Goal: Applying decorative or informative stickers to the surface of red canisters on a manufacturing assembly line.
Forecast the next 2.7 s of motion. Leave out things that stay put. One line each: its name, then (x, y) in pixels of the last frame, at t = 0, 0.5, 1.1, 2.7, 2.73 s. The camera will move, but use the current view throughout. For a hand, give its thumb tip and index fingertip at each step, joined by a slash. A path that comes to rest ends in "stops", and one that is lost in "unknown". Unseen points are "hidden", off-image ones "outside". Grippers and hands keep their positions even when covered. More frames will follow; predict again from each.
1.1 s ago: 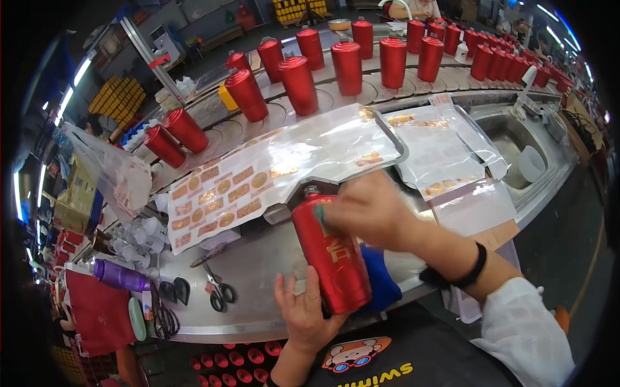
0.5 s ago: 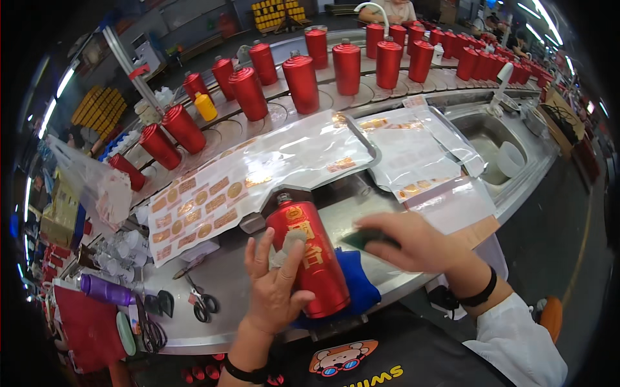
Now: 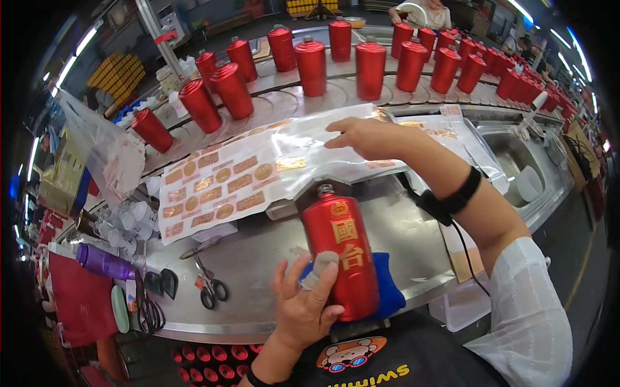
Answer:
small grey wiping cloth: (318, 269) (307, 279) (292, 273) (246, 142) (246, 143)
gold sticker on clear film: (291, 164) (291, 164) (285, 165) (333, 143) (335, 142)
left hand: (347, 307)/(331, 266) (335, 316)/(323, 275) (318, 313)/(306, 276) (263, 156)/(262, 157) (263, 159)/(261, 159)
right hand: (359, 144)/(329, 145) (311, 151)/(283, 149) (282, 168)/(279, 164) (356, 134)/(357, 127) (359, 133)/(360, 125)

